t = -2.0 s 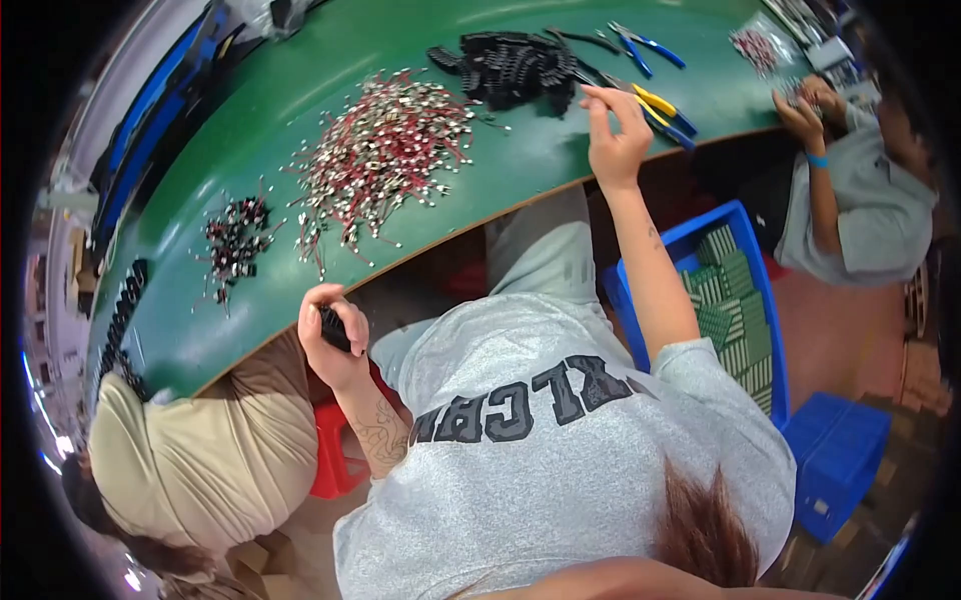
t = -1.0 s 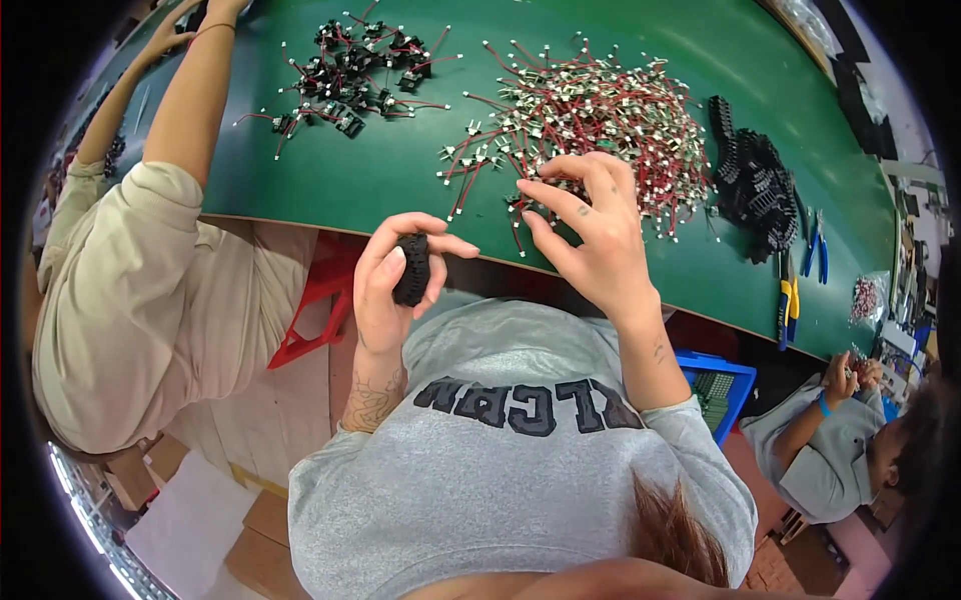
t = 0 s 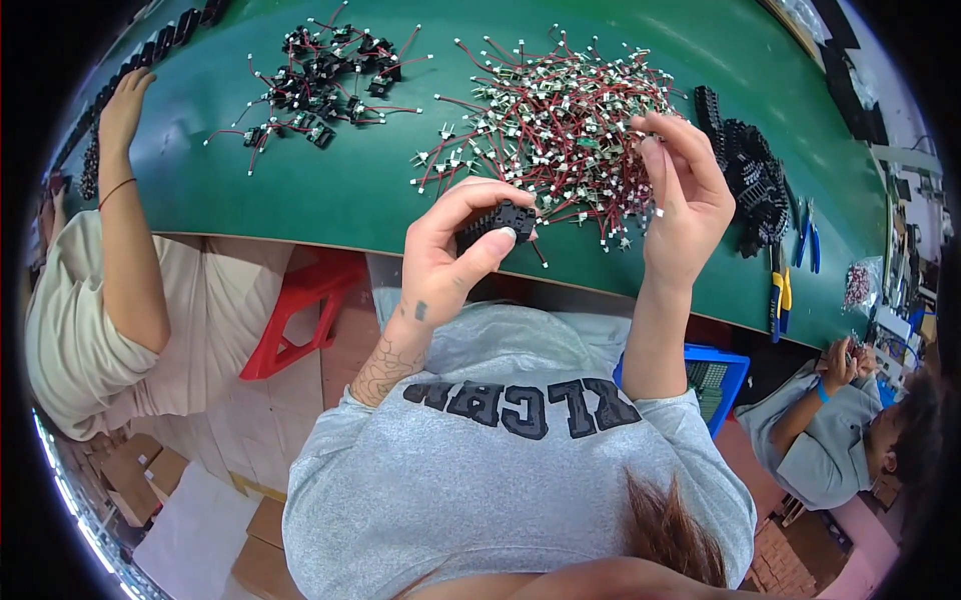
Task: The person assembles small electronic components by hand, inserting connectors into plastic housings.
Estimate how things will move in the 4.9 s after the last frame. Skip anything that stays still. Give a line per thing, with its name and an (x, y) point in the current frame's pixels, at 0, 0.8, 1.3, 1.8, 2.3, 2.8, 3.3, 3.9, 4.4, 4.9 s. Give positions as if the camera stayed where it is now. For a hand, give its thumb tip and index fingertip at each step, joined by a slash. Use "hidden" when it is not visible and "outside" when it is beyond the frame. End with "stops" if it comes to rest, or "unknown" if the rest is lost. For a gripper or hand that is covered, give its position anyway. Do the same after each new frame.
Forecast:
stack of black plastic housings: (495, 228) (518, 228) (513, 232) (516, 233) (512, 242) (512, 246) (346, 237) (402, 199) (503, 215) (502, 226)
connector with red wire: (643, 132) (571, 215) (556, 218) (549, 217) (546, 218) (541, 214) (382, 98) (323, 90) stops
connector with red wire: hidden hidden hidden hidden hidden hidden hidden (577, 43) (561, 192) (549, 194)
left hand: (511, 246)/(516, 194) (528, 237)/(537, 195) (539, 247)/(545, 204) (544, 245)/(551, 200) (543, 255)/(549, 203) (531, 252)/(537, 193) (346, 242)/(335, 187) (412, 197)/(415, 144) (513, 223)/(527, 179) (537, 243)/(538, 189)
right hand: (642, 144)/(647, 124) (584, 220)/(582, 199) (567, 225)/(570, 207) (567, 230)/(564, 216) (560, 232)/(556, 219) (559, 229)/(553, 210) (399, 94)/(396, 69) (602, 51)/(601, 43) (610, 176)/(606, 157) (555, 205)/(564, 185)

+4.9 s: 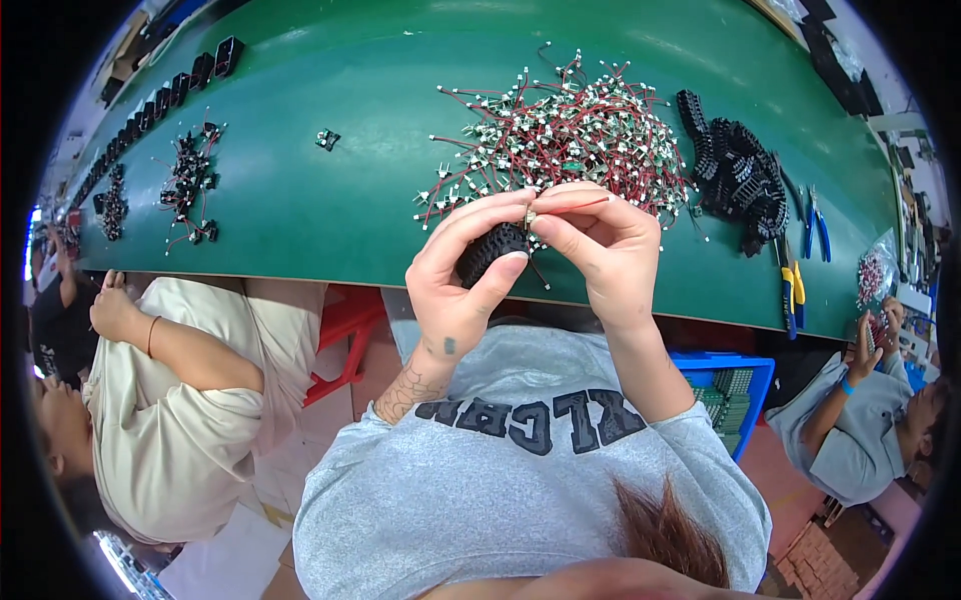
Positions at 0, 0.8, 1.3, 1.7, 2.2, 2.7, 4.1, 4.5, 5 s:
stack of black plastic housings: (493, 252) (482, 249) (477, 278) (437, 282) (418, 261) (422, 225) (427, 226) (436, 233) (443, 240)
connector with red wire: (533, 217) (520, 226) (511, 256) (395, 114) (320, 74) stops
connector with red wire: hidden hidden hidden hidden (448, 164) (448, 166) (462, 148) (467, 196) (460, 210)
left hand: (527, 264)/(522, 214) (518, 266)/(504, 218) (513, 291)/(496, 239) (474, 294)/(427, 226) (428, 264)/(418, 216) (435, 234)/(424, 191) (441, 237)/(423, 194) (458, 246)/(437, 202) (468, 255)/(447, 207)
right hand: (540, 226)/(545, 207) (543, 245)/(541, 235) (521, 268)/(524, 255) (440, 143)/(436, 123) (467, 155)/(454, 147) (487, 134)/(479, 128) (483, 162)/(467, 151) (491, 202)/(473, 188) (485, 212)/(479, 191)

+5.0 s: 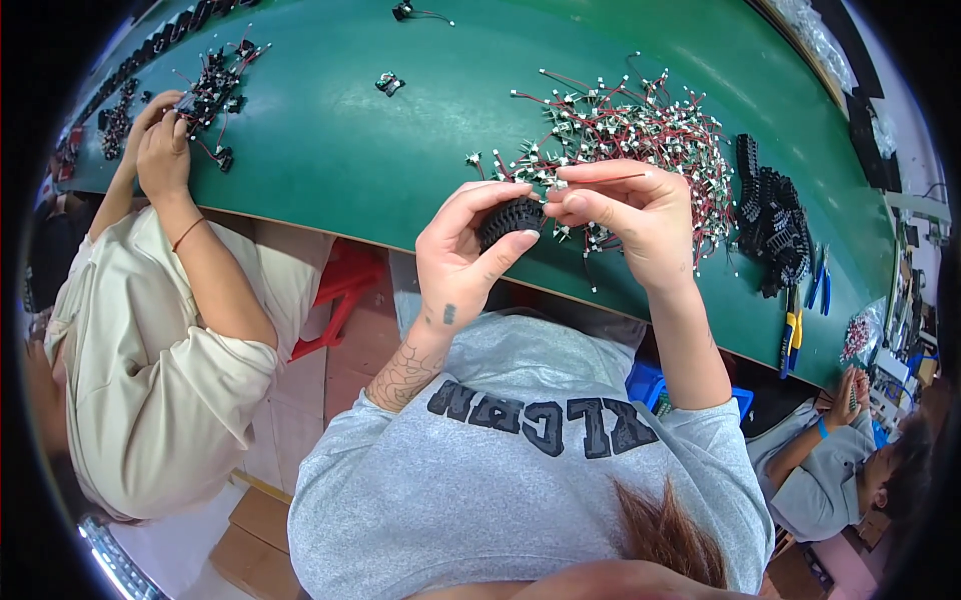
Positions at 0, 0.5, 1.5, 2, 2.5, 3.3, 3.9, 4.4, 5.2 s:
stack of black plastic housings: (509, 220) (510, 223) (510, 237) (490, 232) (455, 244) (487, 216) (499, 226) (492, 225) (491, 264)
connector with red wire: (547, 196) (542, 202) (545, 217) (490, 171) (315, 104) stops
connector with red wire: hidden hidden hidden hidden (476, 161) (516, 194) (527, 195) (521, 211) (518, 241)
left hand: (531, 242)/(522, 188) (534, 241)/(521, 191) (541, 248)/(532, 201) (519, 247)/(493, 188) (482, 257)/(463, 202) (520, 233)/(499, 186) (527, 240)/(512, 192) (522, 246)/(506, 194) (527, 270)/(513, 222)
right hand: (569, 205)/(567, 182) (554, 217)/(553, 203) (553, 233)/(556, 225) (508, 174)/(499, 168) (502, 152)/(478, 148) (533, 207)/(531, 194) (537, 197)/(536, 182) (541, 220)/(533, 203) (533, 248)/(524, 235)

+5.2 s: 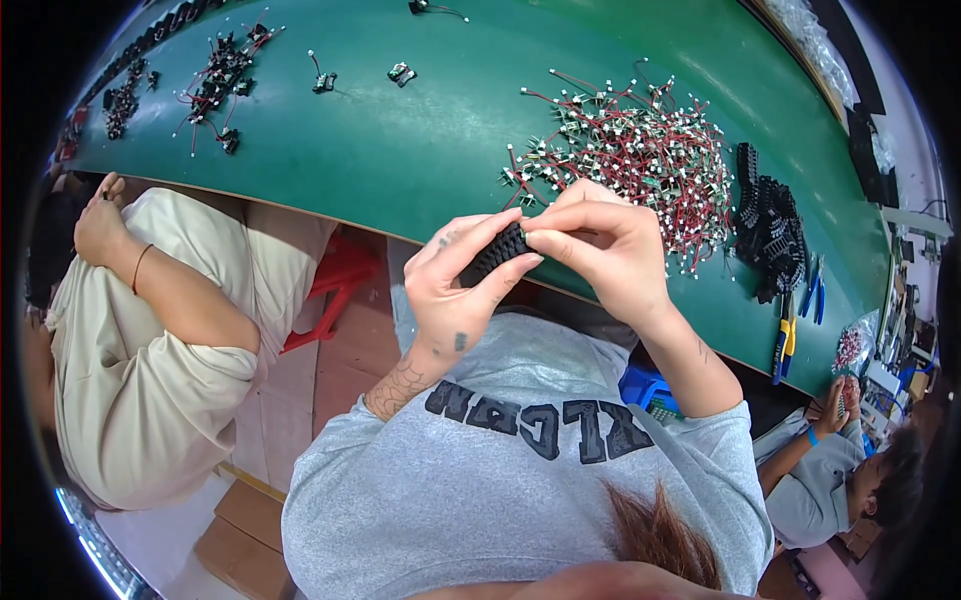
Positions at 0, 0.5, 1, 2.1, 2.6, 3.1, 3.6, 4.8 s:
stack of black plastic housings: (494, 255) (465, 237) (451, 234) (441, 222) (468, 215) (473, 214) (483, 220) (500, 289)
connector with red wire: (524, 232) (415, 110) (367, 105) stops
connector with red wire: hidden hidden (528, 162) (488, 151) (497, 199) (499, 195) (509, 201) (452, 112)
left hand: (530, 263)/(519, 213) (496, 253)/(475, 196) (480, 245)/(461, 192) (468, 235)/(445, 178) (504, 230)/(477, 181) (513, 229)/(487, 184) (520, 234)/(496, 189) (537, 306)/(521, 244)
right hand: (538, 240)/(530, 227) (501, 132)/(491, 122) (545, 171)/(541, 161) (498, 180)/(492, 163) (520, 207)/(505, 189) (523, 205)/(506, 191) (530, 209)/(520, 194) (541, 160)/(528, 140)

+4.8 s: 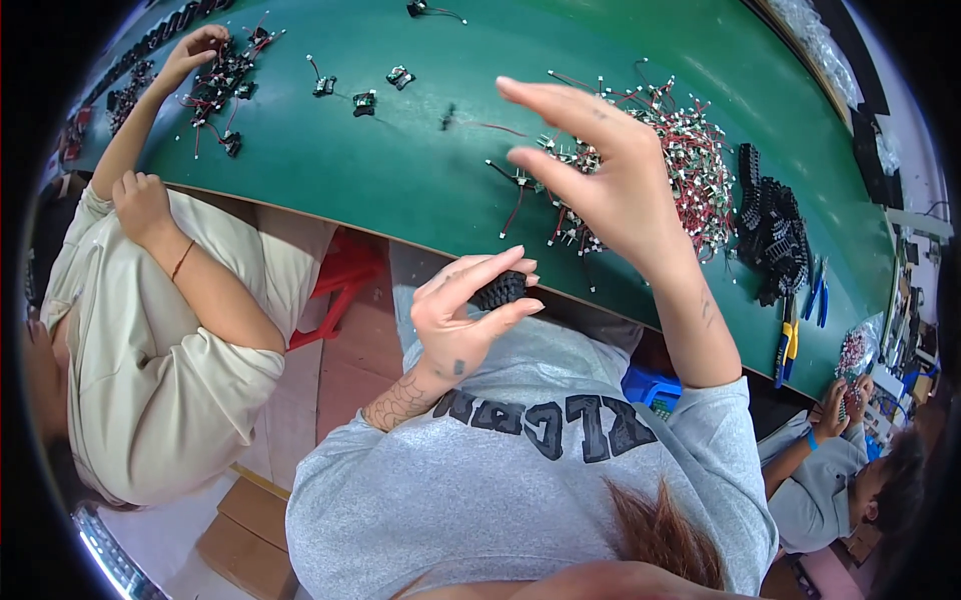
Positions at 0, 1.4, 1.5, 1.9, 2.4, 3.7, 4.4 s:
stack of black plastic housings: (499, 289) (495, 244) (496, 244) (504, 267) (503, 282) (507, 234) (511, 241)
connector with red wire: (449, 115) (413, 27) stops
connector with red wire: hidden (525, 225) (523, 226) (527, 248) (461, 81) (403, 25) (403, 25)
left hand: (535, 306)/(519, 246) (528, 268)/(503, 214) (529, 265)/(507, 215) (536, 283)/(520, 238) (534, 299)/(504, 225) (520, 255)/(507, 203) (525, 260)/(516, 220)
right hand: (539, 163)/(525, 143) (543, 249)/(537, 237) (545, 249)/(535, 238) (539, 268)/(536, 255) (548, 126)/(547, 113) (555, 235)/(546, 215) (547, 244)/(539, 231)

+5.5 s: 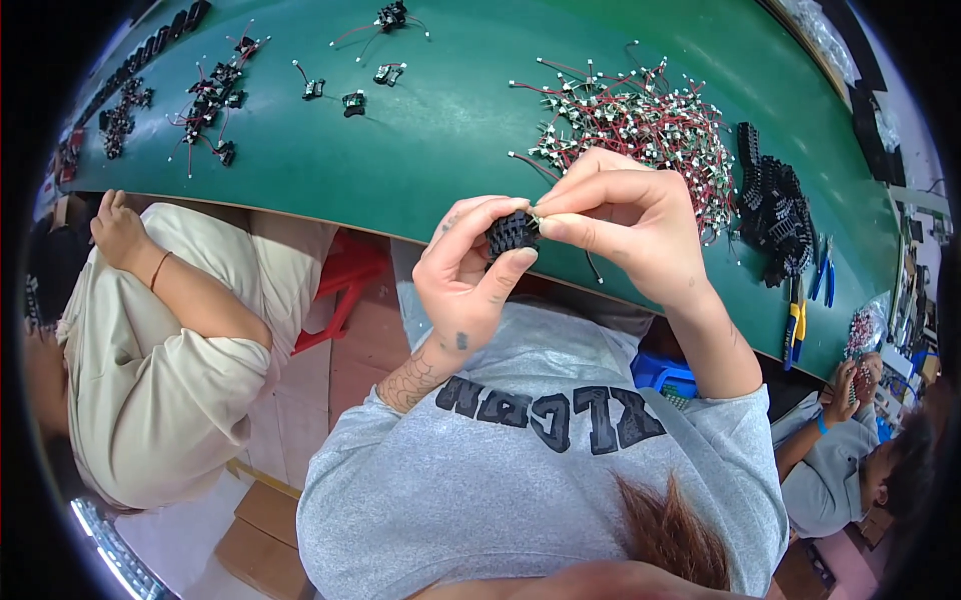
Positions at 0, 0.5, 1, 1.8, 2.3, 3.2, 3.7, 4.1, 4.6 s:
stack of black plastic housings: (512, 232) (515, 223) (527, 231) (472, 232) (488, 208) (506, 177) (512, 181) (525, 198) (491, 204)
connector with red wire: (535, 219) (536, 210) (547, 220) (342, 83) stops
connector with red wire: hidden hidden hidden (547, 101) (570, 43) (528, 171) (534, 172) (543, 185) (429, 75)
left hand: (535, 250)/(515, 202) (543, 244)/(520, 193) (546, 247)/(527, 194) (492, 250)/(477, 201) (511, 229)/(496, 175) (525, 202)/(506, 148) (530, 206)/(512, 153) (539, 222)/(521, 163) (510, 219)/(485, 169)
right hand: (551, 231)/(545, 217) (556, 227)/(550, 212) (560, 229)/(551, 219) (570, 100)/(563, 90) (579, 56)/(555, 52) (553, 181)/(545, 170) (562, 183)/(553, 175) (556, 200)/(552, 193) (574, 62)/(564, 45)

